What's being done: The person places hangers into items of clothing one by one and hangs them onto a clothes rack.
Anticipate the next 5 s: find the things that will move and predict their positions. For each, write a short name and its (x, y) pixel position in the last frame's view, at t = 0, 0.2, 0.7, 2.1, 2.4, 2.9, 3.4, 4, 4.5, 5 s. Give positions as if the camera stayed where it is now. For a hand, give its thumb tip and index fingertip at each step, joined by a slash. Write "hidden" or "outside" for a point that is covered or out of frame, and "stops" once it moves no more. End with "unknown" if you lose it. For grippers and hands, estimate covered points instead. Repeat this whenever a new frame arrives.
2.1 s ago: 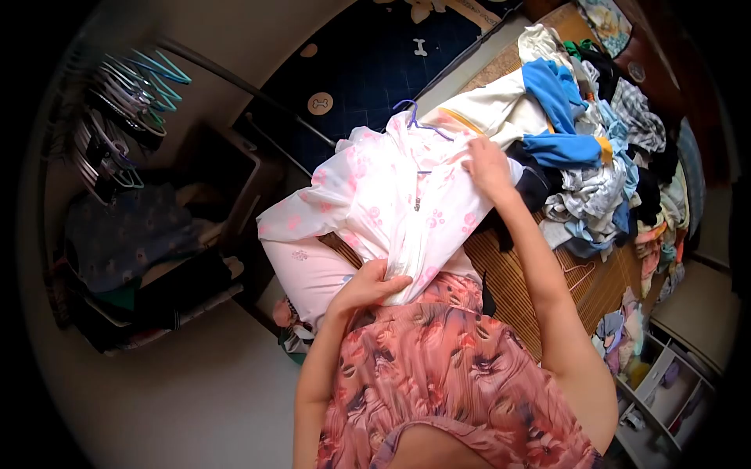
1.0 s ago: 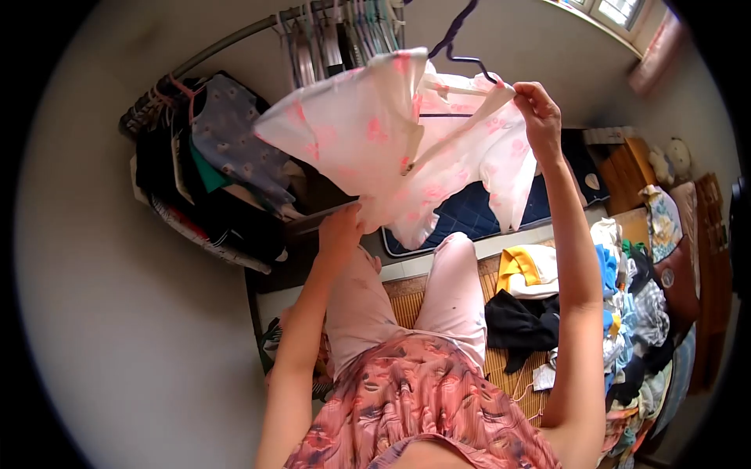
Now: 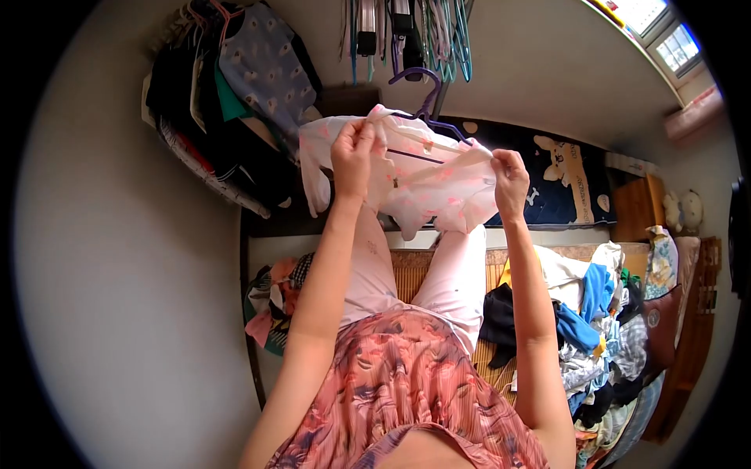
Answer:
white jacket with pink prints: (417, 178) (416, 186) (417, 174) (312, 132) (250, 87) (241, 85) (234, 54) (248, 72) (242, 55) (256, 81)
purple plastic hanger: (422, 115) (418, 132) (426, 119) (353, 56) (303, 9) outside (237, 5) stops
left hand: (369, 122)/(376, 126) (358, 128)/(354, 119) (345, 108)/(348, 97) (275, 125)/(273, 114) (296, 111)/(294, 99) (248, 75)/(262, 65) (240, 61)/(247, 60) (223, 82)/(219, 76) (300, 84)/(297, 81) (263, 103)/(264, 95)
right hand: (494, 157)/(493, 156) (492, 164)/(491, 162) (495, 150)/(495, 146) (421, 159)/(414, 157) (351, 100)/(348, 100) (269, 66)/(277, 56) (247, 86)/(248, 75) (320, 55)/(316, 54) (313, 53)/(314, 55) (329, 55)/(326, 55)

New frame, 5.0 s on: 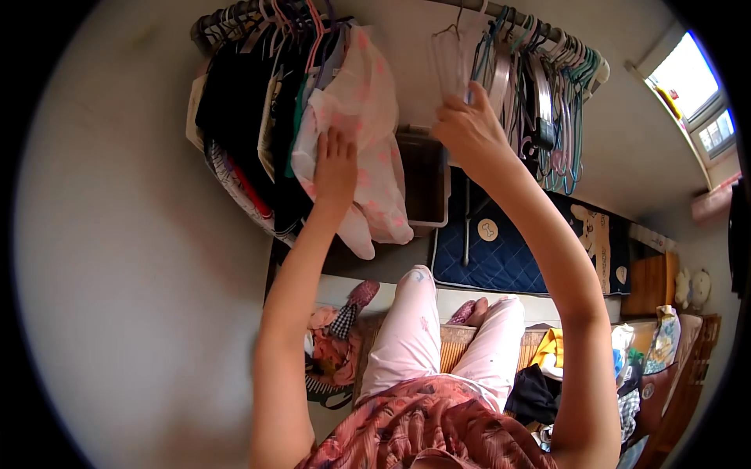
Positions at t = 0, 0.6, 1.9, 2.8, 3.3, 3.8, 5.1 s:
white jacket with pink prints: (358, 141) (355, 144) (350, 136) (348, 130) (337, 132) (327, 134) (327, 134)
purple plastic hanger: (334, 26) (334, 26) (334, 26) (293, 9) (310, 29) stops
thin metal wire hanger: (444, 53) (444, 53) (444, 53) hidden hidden (504, 61) (564, 106)
left hand: (347, 156)/(348, 146) (363, 202)/(376, 186) (333, 88)/(344, 67) (294, 68)/(301, 53) (359, 140)/(355, 133) (481, 100)/(460, 67) (511, 105)/(510, 114)
right hand: (453, 137)/(449, 136) (434, 195)/(430, 186) (410, 191)/(402, 180) (432, 9)/outside (433, 21)/outside (502, 165)/(505, 136) (532, 176)/(541, 144)

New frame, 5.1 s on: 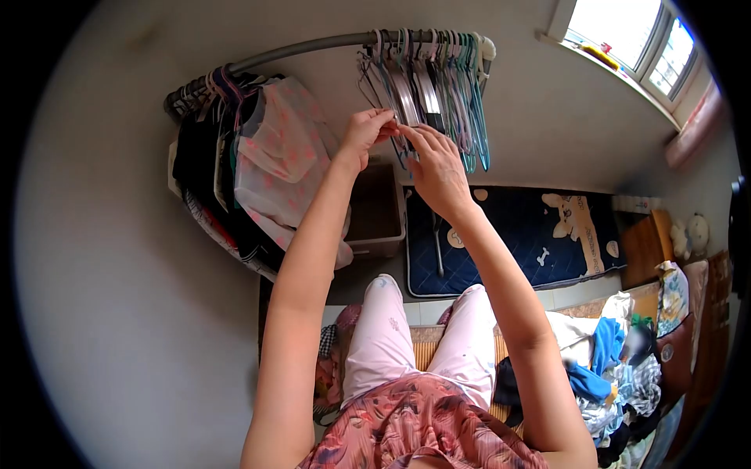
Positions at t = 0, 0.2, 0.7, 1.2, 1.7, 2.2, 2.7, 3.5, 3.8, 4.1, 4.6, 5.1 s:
thin metal wire hanger: (373, 91) (371, 85) (380, 196) (427, 319) (485, 385) (539, 399) (580, 404) (540, 369) (537, 369) (573, 388) (547, 359) (529, 362)
black T-shirt with white print: (507, 387) (507, 387) (507, 387) (507, 387) (507, 387) (507, 387) (544, 388) (498, 354) (494, 356) (540, 331) (494, 354) (479, 354)
left hand: (391, 109)/(396, 117) (382, 96)/(390, 101) (425, 251)/(420, 246) (390, 299)/(386, 285) (469, 372)/(474, 370) (510, 381)/(518, 376) (529, 389)/(549, 371) (474, 348)/(478, 324) (484, 349)/(487, 335) (515, 333)/(538, 322) (482, 340)/(489, 328) (476, 304)/(468, 304)
right hand: (412, 159)/(407, 130) (407, 163)/(403, 137) (411, 228)/(400, 223) (457, 345)/(455, 346) (486, 399)/(488, 394) (524, 400)/(525, 389) (557, 409)/(557, 404) (504, 383)/(519, 374) (500, 388)/(506, 380) (565, 377)/(574, 364) (536, 385)/(538, 378) (506, 388)/(519, 374)

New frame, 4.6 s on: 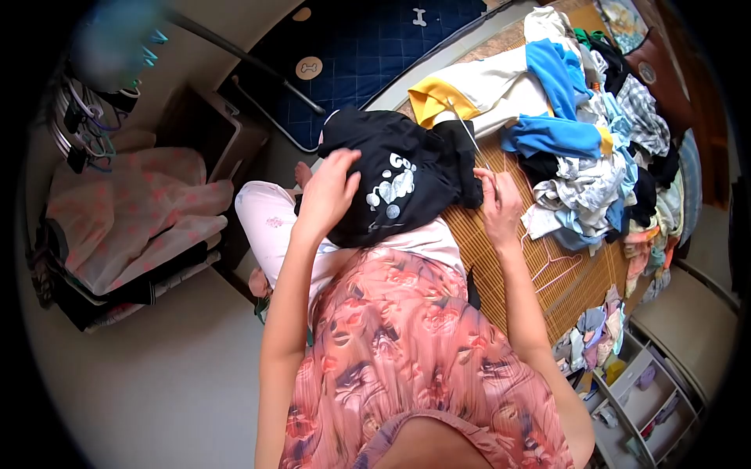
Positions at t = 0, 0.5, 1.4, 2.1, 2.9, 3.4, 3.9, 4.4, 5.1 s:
thin metal wire hanger: (472, 141) (455, 151) (452, 131) (483, 121) (457, 157) (455, 162) (423, 193) (395, 210) (409, 198)
black T-shirt with white print: (393, 176) (383, 182) (381, 177) (388, 184) (370, 189) (391, 192) (386, 187) (365, 177) (354, 196)
left hand: (357, 175)/(356, 154) (321, 138)/(317, 143) (329, 139)/(323, 134) (307, 207)/(303, 199) (282, 221)/(287, 218) (346, 207)/(335, 198) (336, 216)/(334, 205) (367, 218)/(367, 206) (292, 245)/(285, 234)
right hand: (483, 181)/(479, 171) (453, 196)/(457, 171) (482, 172)/(485, 165) (481, 177)/(471, 171) (479, 194)/(478, 180) (485, 178)/(479, 166) (478, 178)/(472, 176) (407, 212)/(395, 198) (425, 181)/(415, 186)

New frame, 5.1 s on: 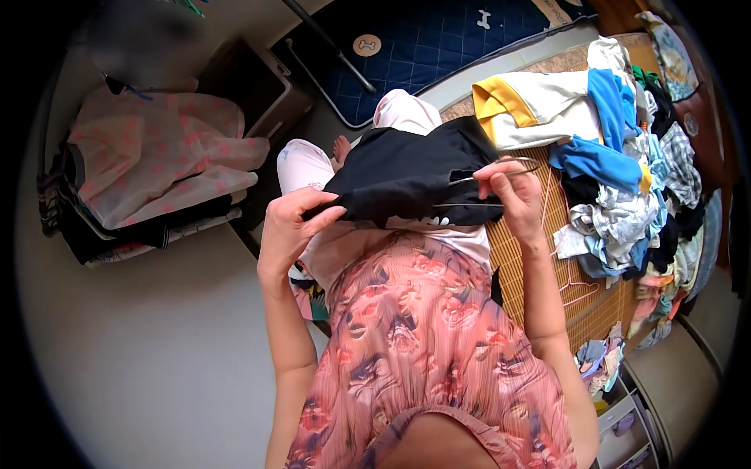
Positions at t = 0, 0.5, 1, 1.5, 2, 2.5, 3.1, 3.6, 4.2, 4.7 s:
thin metal wire hanger: (469, 188) (458, 185) (463, 184) (406, 135) (404, 154) (383, 147) (353, 109) (331, 79) (119, 60) (125, 86)
black T-shirt with white print: (405, 176) (412, 171) (443, 163) (440, 175) (427, 174) (409, 179) (406, 152) (377, 134) (228, 102) (183, 111)
left hand: (337, 210)/(332, 197) (345, 214)/(341, 191) (400, 200)/(400, 181) (351, 171)/(354, 165) (353, 178)/(358, 175) (323, 170)/(327, 162) (301, 145)/(298, 137) (298, 107)/(293, 98) (110, 110)/(110, 95) (115, 125)/(113, 116)
right hand: (490, 174)/(477, 177) (487, 166)/(476, 173) (435, 189)/(435, 172) (501, 142)/(501, 134) (446, 163)/(449, 129) (463, 167)/(461, 149) (504, 86)/(491, 91) (419, 44)/(415, 34) outside unknown

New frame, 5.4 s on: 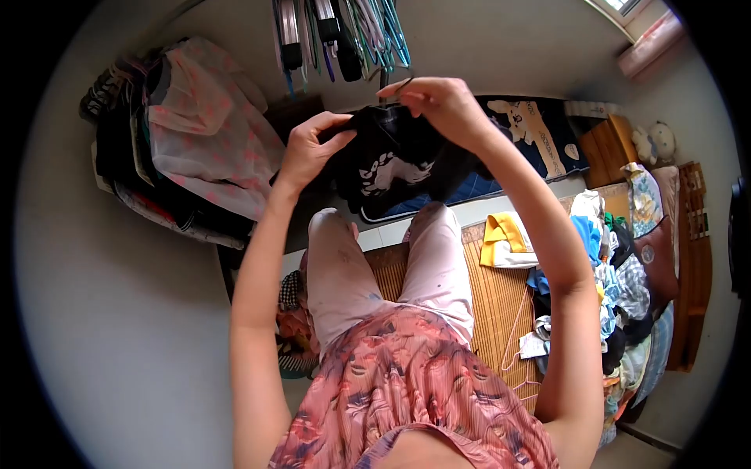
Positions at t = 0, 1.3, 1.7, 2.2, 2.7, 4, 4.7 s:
thin metal wire hanger: (385, 103) (359, 87) (297, 89) (218, 16) (184, 28) hidden hidden
black T-shirt with white print: (393, 162) (349, 160) (329, 171) (280, 103) (216, 56) (213, 109) (213, 109)
white, blue and yellow sweatshirt: (516, 240) (516, 240) (516, 240) (516, 240) (516, 240) (516, 240) (572, 242)
left hand: (351, 134)/(349, 122) (279, 106)/(282, 102) (247, 106)/(240, 95) (234, 91)/(235, 78) (196, 72)/(198, 65) (434, 253)/(440, 251) (492, 253)/(492, 251)
right hand: (406, 96)/(388, 91) (432, 131)/(426, 123) (348, 154)/(354, 154) (247, 68)/(254, 65) (201, 73)/(200, 53) (426, 264)/(426, 260) (553, 266)/(554, 258)

